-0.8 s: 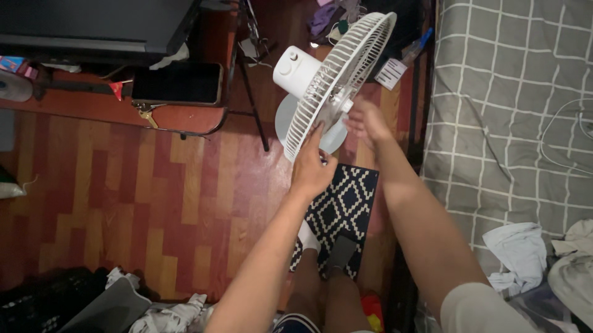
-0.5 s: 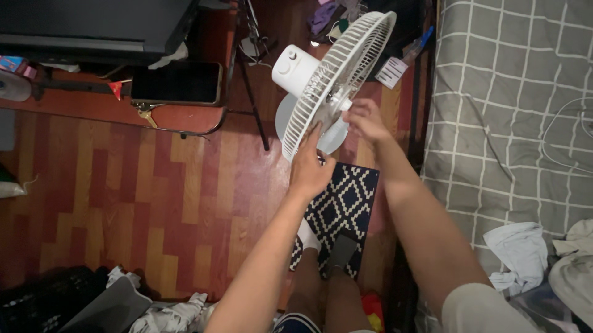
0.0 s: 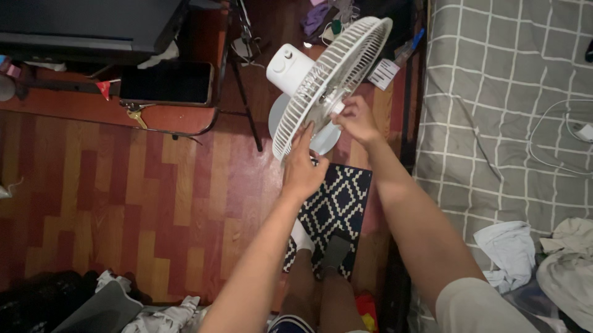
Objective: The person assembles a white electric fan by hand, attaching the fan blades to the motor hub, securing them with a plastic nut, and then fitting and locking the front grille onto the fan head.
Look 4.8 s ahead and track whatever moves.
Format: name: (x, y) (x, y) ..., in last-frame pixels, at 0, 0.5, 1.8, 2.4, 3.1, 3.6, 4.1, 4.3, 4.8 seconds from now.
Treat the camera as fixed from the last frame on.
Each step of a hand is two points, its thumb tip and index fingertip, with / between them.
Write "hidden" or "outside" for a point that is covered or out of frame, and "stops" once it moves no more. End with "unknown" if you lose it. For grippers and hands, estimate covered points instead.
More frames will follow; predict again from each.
white plastic fan nut: (337, 107) (339, 107) (336, 109) (337, 108) (333, 109) (331, 110) (335, 106) (352, 103) (352, 103)
left hand: (322, 157)/(310, 122) (321, 160)/(310, 126) (324, 157)/(313, 125) (321, 159)/(310, 125) (320, 155)/(310, 123) (321, 154)/(307, 124) (322, 160)/(311, 131) (318, 170)/(316, 148) (325, 224)/(321, 199)
right hand: (335, 114)/(343, 103) (346, 106)/(347, 104) (343, 102)/(334, 120) (343, 101)/(332, 120) (338, 101)/(329, 119) (333, 105)/(330, 119) (336, 112)/(337, 107) (351, 114)/(353, 98) (466, 151)/(450, 145)

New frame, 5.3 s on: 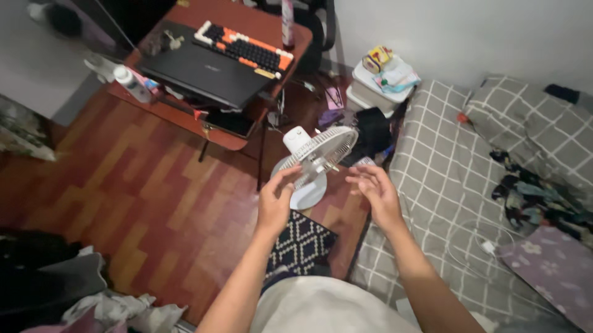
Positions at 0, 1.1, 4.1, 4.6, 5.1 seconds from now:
left hand: (292, 186)/(298, 169) (268, 165)/(264, 138) (277, 168)/(276, 141) (279, 171)/(278, 145) (282, 174)/(283, 147)
right hand: (364, 181)/(360, 166) (362, 158)/(357, 137) unknown

